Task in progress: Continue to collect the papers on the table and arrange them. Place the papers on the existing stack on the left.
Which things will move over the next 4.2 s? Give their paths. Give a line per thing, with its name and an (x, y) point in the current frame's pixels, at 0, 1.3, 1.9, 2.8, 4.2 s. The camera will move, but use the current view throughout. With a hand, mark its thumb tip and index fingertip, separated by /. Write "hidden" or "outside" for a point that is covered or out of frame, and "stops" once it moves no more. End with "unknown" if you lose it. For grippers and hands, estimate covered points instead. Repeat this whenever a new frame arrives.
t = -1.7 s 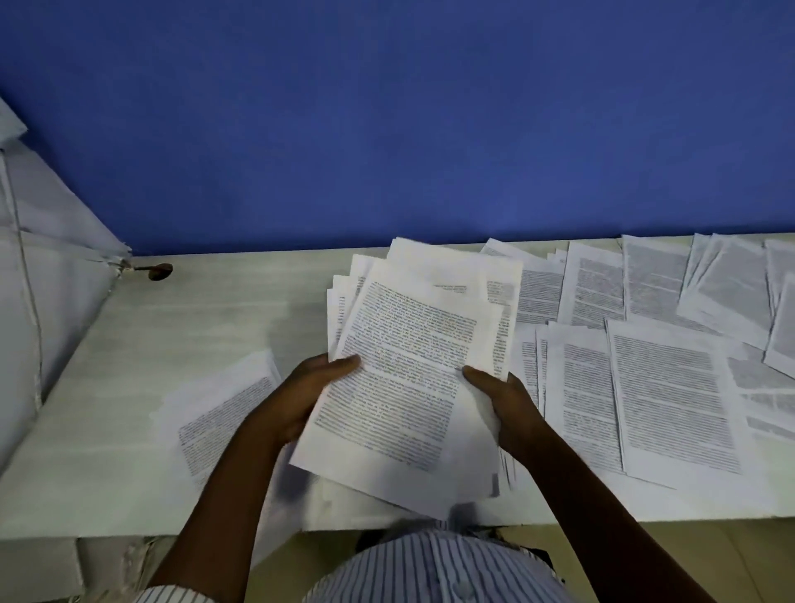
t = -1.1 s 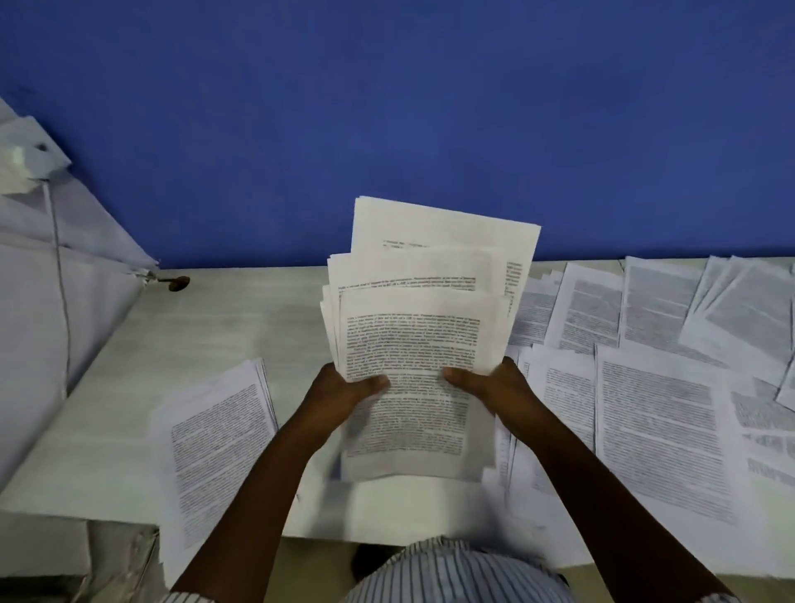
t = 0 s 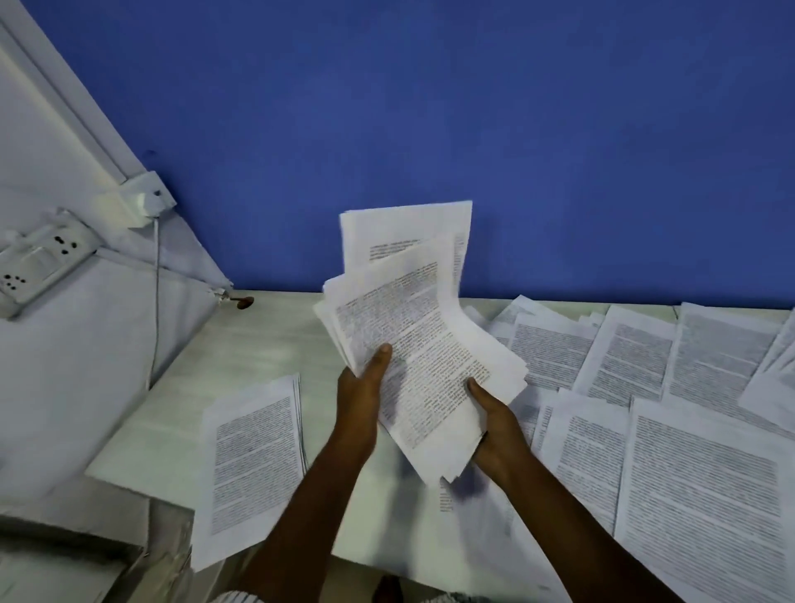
bunch of printed papers: (412, 342) (424, 394) (396, 377) (298, 456) (265, 446)
left hand: (389, 348)/(384, 346) (316, 350)/(329, 347) (310, 399)/(328, 404) (197, 472)/(197, 459) (412, 467)/(410, 460)
right hand: (459, 382)/(455, 371) (474, 435)/(467, 418) (389, 428)/(398, 411) (258, 457)/(253, 443) (480, 499)/(540, 486)

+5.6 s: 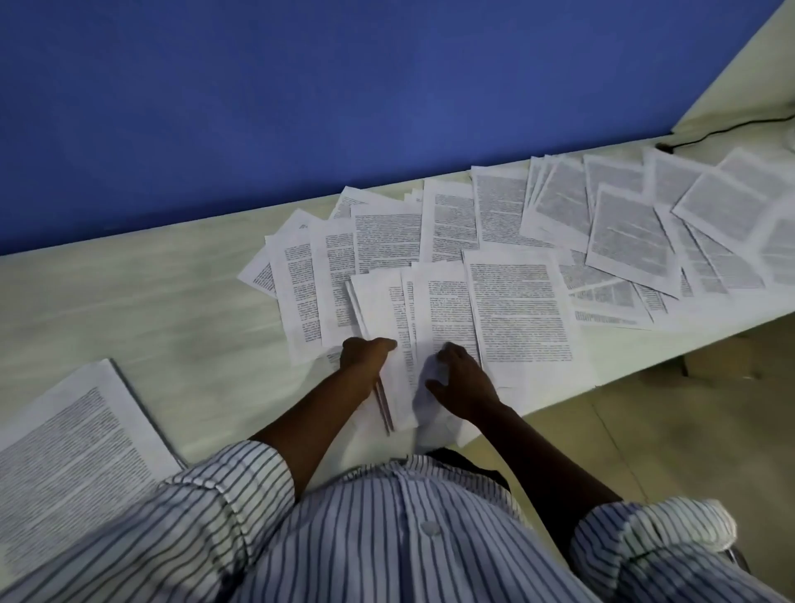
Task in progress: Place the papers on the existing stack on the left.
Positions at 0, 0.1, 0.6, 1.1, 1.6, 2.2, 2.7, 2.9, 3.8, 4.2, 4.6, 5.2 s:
bunch of printed papers: (460, 333) (461, 334) (462, 331) (458, 334) (457, 339) (461, 344) (431, 340) (411, 337) (401, 334) (389, 326) (389, 332) (413, 316)
left hand: (399, 342)/(377, 353) (405, 343)/(392, 351) (399, 356)/(394, 347) (423, 359)/(416, 348) (445, 344)/(438, 336) (453, 302)/(453, 318) (465, 339)/(450, 332) (442, 336)/(427, 327) (432, 327)/(420, 326) (420, 313)/(403, 315) (416, 315)/(400, 316) (415, 296)/(418, 305)
right hand: (428, 383)/(441, 357) (428, 386)/(441, 360) (463, 356)/(499, 334) (495, 338)/(507, 323) (547, 313)/(571, 305) (562, 308)/(582, 304) (539, 329)/(540, 332) (558, 317)/(565, 305) (527, 297)/(532, 279) (491, 251)/(504, 224) (500, 249)/(501, 232) (469, 315)/(456, 317)

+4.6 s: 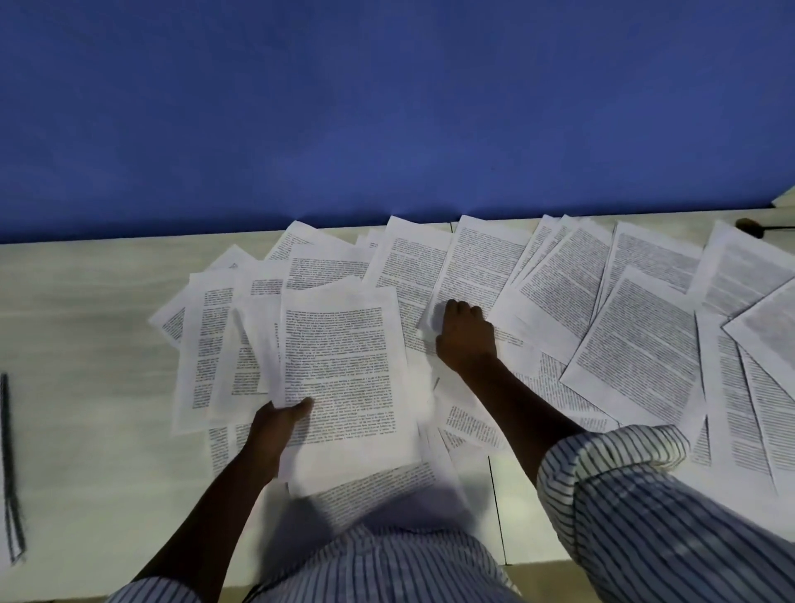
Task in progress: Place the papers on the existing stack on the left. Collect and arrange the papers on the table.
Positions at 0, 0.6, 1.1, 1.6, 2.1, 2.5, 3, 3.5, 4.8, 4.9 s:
bunch of printed papers: (338, 380) (357, 380) (339, 390) (265, 368) (145, 296) (12, 400) outside outside outside outside
left hand: (312, 400)/(304, 392) (302, 385)/(312, 391) (278, 443)/(282, 415) (209, 424)/(207, 399) (20, 387)/(7, 335) outside outside outside (151, 416)/(145, 399) (167, 399)/(155, 382)
right hand: (446, 336)/(455, 314) (343, 434)/(343, 423) (386, 398)/(395, 383) (335, 413)/(331, 404) (240, 343)/(249, 324) (4, 474)/(14, 445) outside outside (238, 398)/(273, 375) (236, 380)/(278, 356)

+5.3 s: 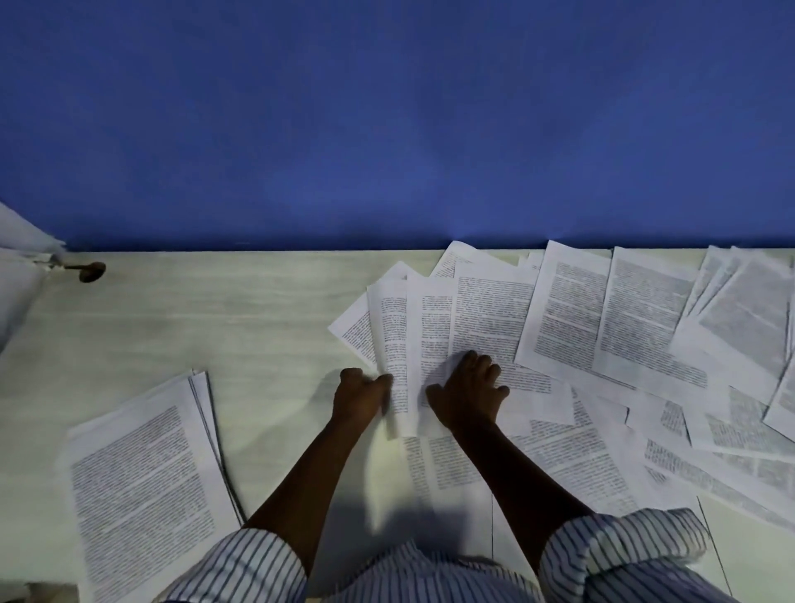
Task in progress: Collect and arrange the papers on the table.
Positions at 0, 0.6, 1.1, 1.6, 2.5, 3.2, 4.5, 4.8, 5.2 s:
bunch of printed papers: (457, 348) (452, 348) (451, 346) (465, 341) (472, 343) (446, 370) (414, 502) (414, 507) (423, 536)
left hand: (392, 375)/(367, 377) (403, 377)/(398, 369) (399, 384)/(399, 369) (445, 368)/(438, 357) (446, 358)/(443, 352) (406, 414)/(403, 391) (370, 498)/(366, 484) (371, 526)/(362, 498) (361, 558)/(354, 528)
right hand: (436, 389)/(471, 365) (434, 392)/(476, 366) (474, 384)/(481, 359) (471, 372)/(477, 387) (529, 384)/(526, 377) (515, 508)/(557, 476) (394, 558)/(391, 542) (521, 527)/(527, 512) (563, 506)/(655, 510)

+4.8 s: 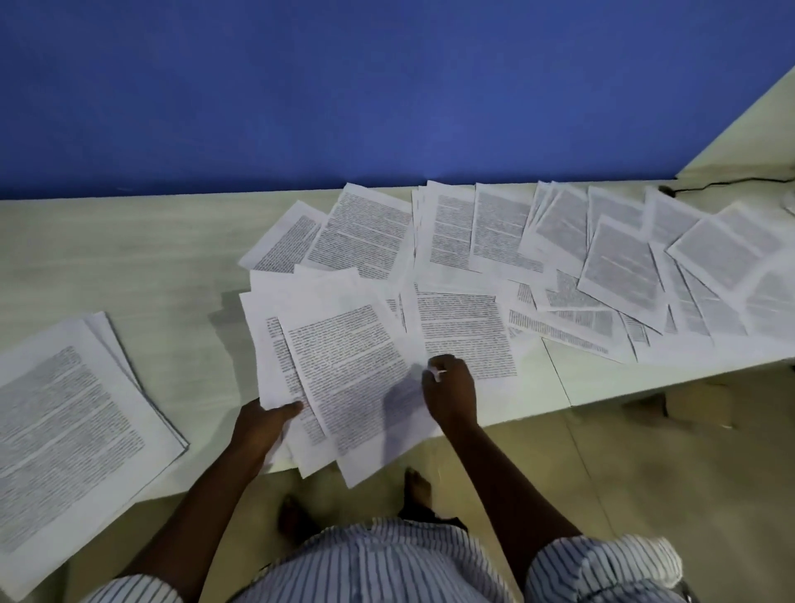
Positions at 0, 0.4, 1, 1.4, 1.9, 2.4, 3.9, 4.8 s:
bunch of printed papers: (342, 373) (338, 391) (359, 386) (376, 372) (313, 386) (344, 390) (283, 340) (221, 276)
left hand: (305, 405)/(293, 392) (301, 430)/(290, 416) (356, 420)/(347, 410) (386, 408)/(371, 401) (299, 425)/(289, 411) (296, 428)/(289, 410) (264, 383)/(254, 364) (262, 322)/(209, 304)
right hand: (427, 373)/(431, 364) (456, 358)/(516, 349) (488, 347)/(496, 348) (491, 364)/(494, 355) (507, 385)/(499, 378) (402, 427)/(406, 424) (351, 329)/(342, 325) (350, 261)/(324, 270)

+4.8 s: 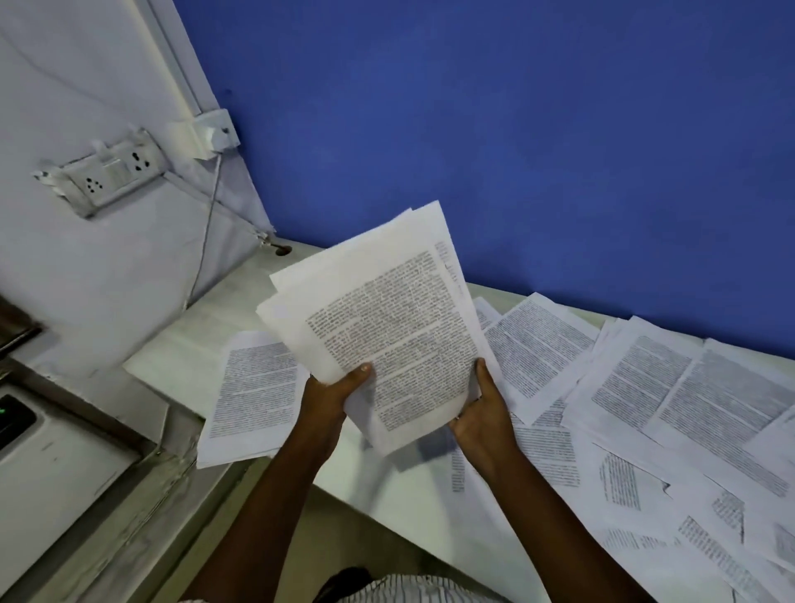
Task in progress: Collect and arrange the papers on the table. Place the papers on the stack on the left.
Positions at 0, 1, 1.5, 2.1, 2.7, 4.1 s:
bunch of printed papers: (383, 329) (280, 391) (270, 393) (266, 377) stops
printed paper sheet: (537, 348) (537, 348) (537, 348) (537, 348) (527, 345) (528, 398)
left hand: (372, 369)/(354, 342) (230, 376)/(239, 360) (244, 368)/(246, 359) (397, 381)/(397, 375) (459, 356)/(447, 349) (477, 398)/(464, 401)
right hand: (467, 357)/(453, 356) (299, 392)/(291, 386) (330, 402)/(341, 397) (461, 406)/(483, 401) (473, 386)/(511, 373) (537, 479)/(540, 455)

